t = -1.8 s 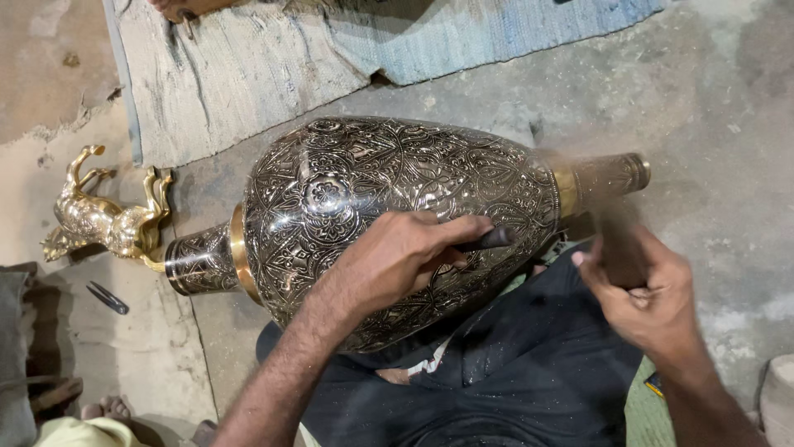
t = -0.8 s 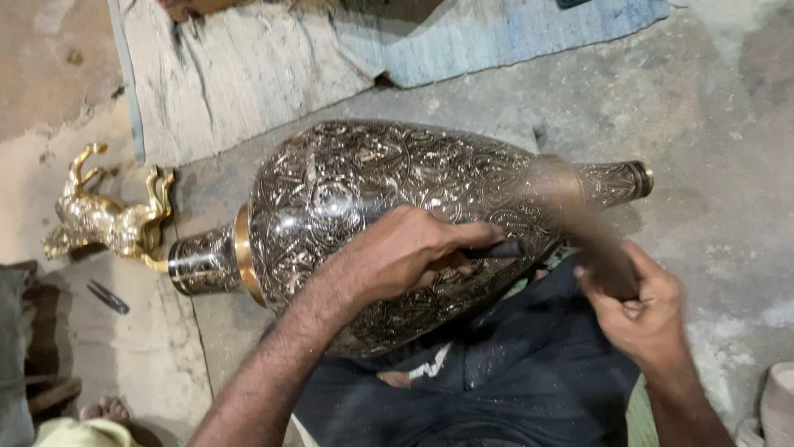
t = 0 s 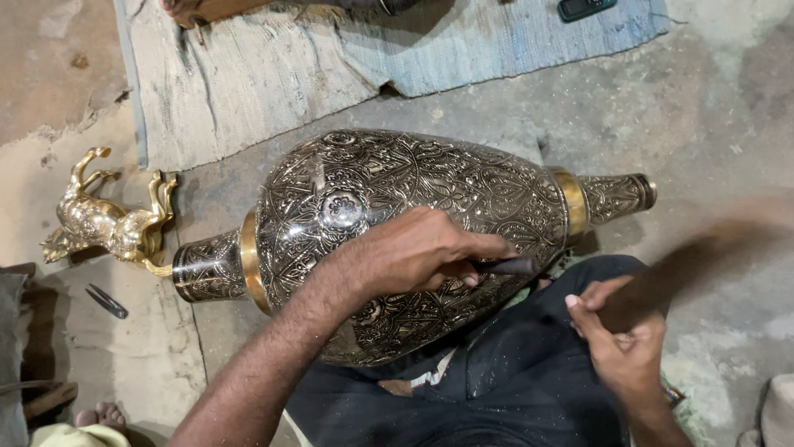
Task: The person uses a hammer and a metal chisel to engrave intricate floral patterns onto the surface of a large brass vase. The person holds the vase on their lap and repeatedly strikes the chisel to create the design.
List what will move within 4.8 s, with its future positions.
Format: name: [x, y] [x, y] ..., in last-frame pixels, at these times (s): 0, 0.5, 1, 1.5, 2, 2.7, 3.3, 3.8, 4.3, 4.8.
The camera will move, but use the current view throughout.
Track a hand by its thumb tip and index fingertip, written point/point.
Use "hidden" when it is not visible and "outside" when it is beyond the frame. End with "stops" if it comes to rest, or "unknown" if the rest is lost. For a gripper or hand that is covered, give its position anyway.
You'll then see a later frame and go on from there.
dark metal chisel: [500, 266] [501, 270] [498, 276] [496, 270] [486, 258] [387, 189] [449, 222] [451, 219] [453, 224] [459, 225]
wooden mallet stick: [682, 267] [626, 284] [581, 290] [581, 290] [564, 260] [683, 297] [580, 220] [519, 199] [515, 191] [516, 203]
left hand: [475, 256]/[518, 248] [469, 256]/[517, 253] [468, 261]/[515, 260] [476, 268]/[508, 262] [461, 254]/[494, 245] [400, 214]/[382, 167] [443, 232]/[452, 203] [440, 232]/[444, 203] [441, 232]/[452, 218] [446, 233]/[457, 225]
right hand: [577, 303]/[595, 302] [580, 297]/[597, 299] [584, 310]/[591, 302] [586, 327]/[594, 313] [587, 319]/[594, 306] [599, 332]/[614, 319] [590, 290]/[610, 264] [611, 223]/[609, 206] [635, 190]/[610, 167] [611, 214]/[604, 193]

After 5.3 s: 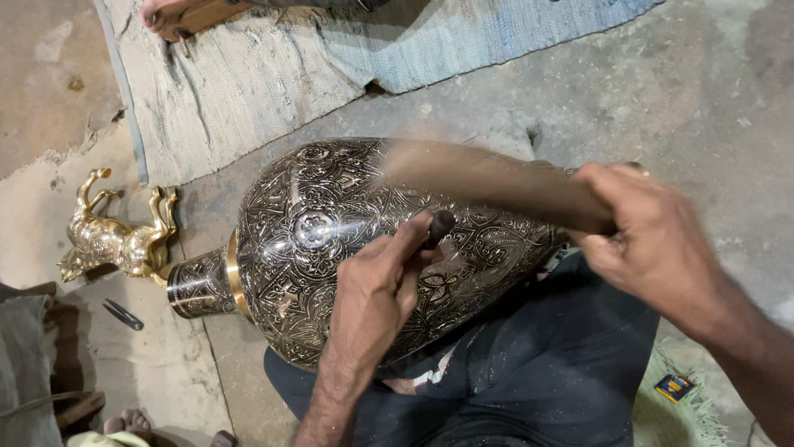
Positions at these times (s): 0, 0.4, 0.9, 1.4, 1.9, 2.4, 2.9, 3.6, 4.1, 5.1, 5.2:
dark metal chisel: [435, 230] [436, 235] [444, 232] [447, 230] [447, 238] [446, 222] [453, 225] [450, 231] [456, 229] [465, 236] [471, 234]
wooden mallet stick: [506, 186] [501, 207] [591, 183] [545, 204] [566, 214] [578, 202] [547, 239] [527, 207] [527, 200] [527, 212] [595, 175]
left hand: [415, 251]/[428, 218] [421, 251]/[436, 226] [421, 253]/[437, 228] [427, 241]/[445, 227] [427, 243]/[443, 240] [441, 244]/[446, 207] [443, 243]/[451, 212] [438, 246]/[442, 226] [433, 245]/[445, 233] [455, 250]/[463, 231] [457, 252]/[468, 225]
right hand: [587, 222]/[572, 200] [593, 235]/[582, 210] [588, 229]/[582, 201] [629, 231]/[612, 201] [658, 239]/[640, 208] [590, 285]/[593, 239] [593, 306]/[604, 290] [596, 238]/[598, 224] [602, 246]/[584, 222] [593, 248]/[586, 236] [574, 251]/[579, 234]

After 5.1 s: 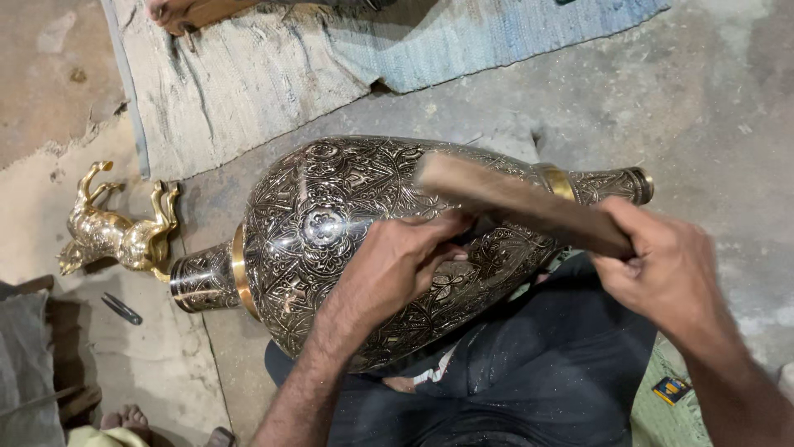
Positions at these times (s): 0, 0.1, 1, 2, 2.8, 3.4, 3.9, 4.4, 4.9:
dark metal chisel: [470, 230] [476, 228] [475, 226] [454, 230] [455, 226] [451, 233] [456, 228] [456, 239] [466, 231]
wooden mallet stick: [531, 207] [600, 170] [575, 223] [623, 128] [514, 206] [509, 207] [529, 165] [516, 214] [581, 179]
left hand: [461, 244]/[469, 225] [463, 245]/[474, 218] [471, 251]/[480, 217] [442, 246]/[452, 219] [442, 242]/[457, 217] [441, 243]/[451, 226] [435, 246]/[453, 221] [438, 247]/[456, 222] [440, 251]/[457, 227]
right hand: [597, 243]/[590, 231] [578, 246]/[584, 229] [590, 281]/[610, 254] [592, 232]/[599, 219] [596, 252]/[591, 220] [613, 225]/[605, 202] [589, 229]/[588, 217] [620, 226]/[606, 207] [611, 242]/[606, 217]

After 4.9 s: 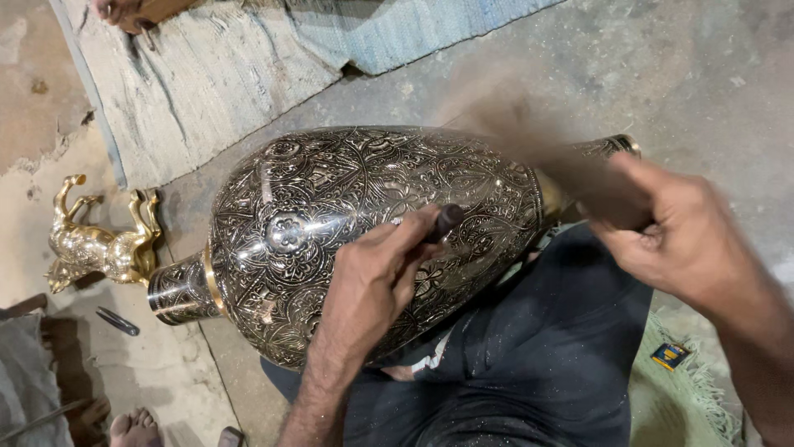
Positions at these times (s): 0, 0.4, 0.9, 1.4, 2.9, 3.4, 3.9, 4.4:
dark metal chisel: [443, 223] [420, 217] [427, 225] [428, 230] [437, 228] [262, 197] [446, 226] [445, 228]
wooden mallet stick: [561, 159] [515, 187] [490, 186] [488, 190] [485, 195] [656, 126] [605, 218] [525, 211]
left hand: [418, 247]/[433, 220] [414, 233]/[420, 209] [419, 241]/[425, 213] [412, 249]/[426, 228] [423, 242]/[436, 224] [307, 214]/[286, 186] [433, 247]/[443, 213] [434, 254]/[441, 216]
right hand: [596, 224]/[589, 198] [595, 226]/[596, 200] [595, 209]/[574, 178] [593, 206]/[575, 183] [614, 211]/[587, 178] [626, 224]/[641, 218] [589, 295]/[595, 278] [596, 270]/[600, 233]

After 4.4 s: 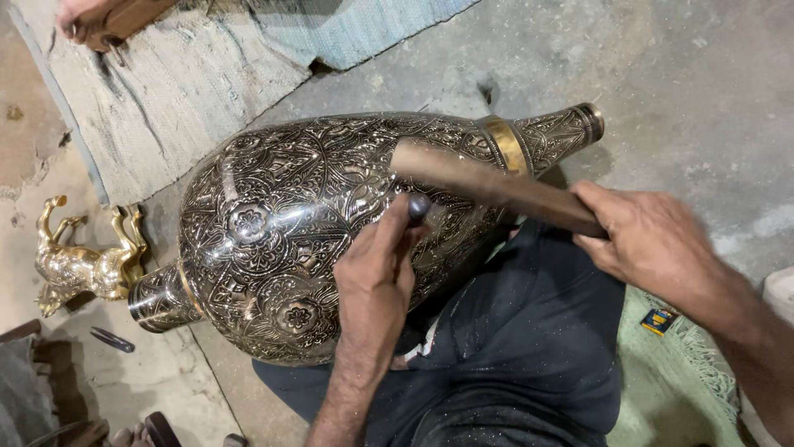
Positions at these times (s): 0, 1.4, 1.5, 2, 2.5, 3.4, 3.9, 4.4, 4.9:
dark metal chisel: [417, 211] [424, 209] [420, 219] [433, 209] [440, 210] [443, 213] [449, 220] [449, 216] [450, 223]
wooden mallet stick: [502, 190] [495, 161] [480, 192] [524, 131] [511, 169] [610, 134] [507, 196] [587, 184] [504, 204]
left hand: [410, 238]/[411, 199] [405, 240]/[417, 198] [406, 240]/[418, 196] [406, 242]/[428, 197] [411, 237]/[432, 207] [422, 228]/[441, 204] [418, 236]/[441, 206] [423, 234]/[443, 206] [430, 232]/[445, 206]
right hand: [577, 242]/[577, 204] [574, 202]/[563, 193] [575, 196]/[568, 191] [553, 210]/[546, 194] [569, 211]/[564, 186] [558, 213]/[568, 208] [560, 227]/[559, 207] [557, 244]/[568, 223] [564, 231]/[558, 217]

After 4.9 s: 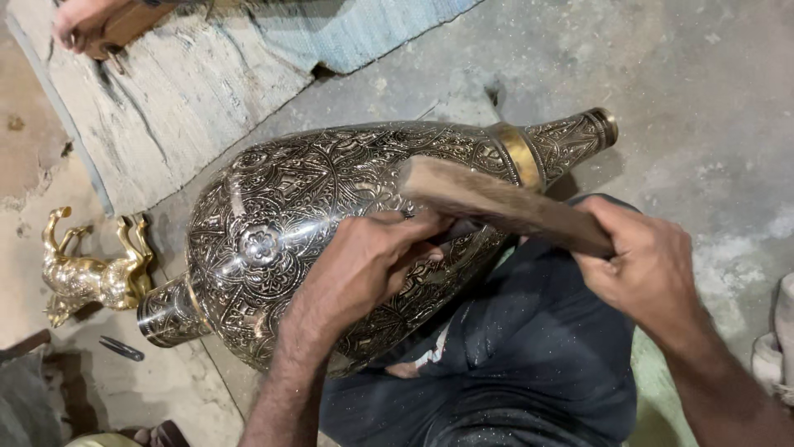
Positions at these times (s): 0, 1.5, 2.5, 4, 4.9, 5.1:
dark metal chisel: [455, 231] [457, 214] [398, 238] hidden [449, 208] [461, 208]
wooden mallet stick: [511, 207] [539, 244] [413, 180] [459, 220] [629, 210] [578, 208]
left hand: [435, 240]/[450, 213] [447, 233]/[455, 204] [396, 250]/[400, 226] [401, 254]/[405, 244] [444, 223]/[448, 194] [451, 219]/[466, 194]
right hand: [574, 235]/[568, 222] [557, 303]/[561, 290] [558, 225]/[546, 224] [590, 191]/[581, 183] [566, 276]/[575, 265] [571, 280]/[581, 265]

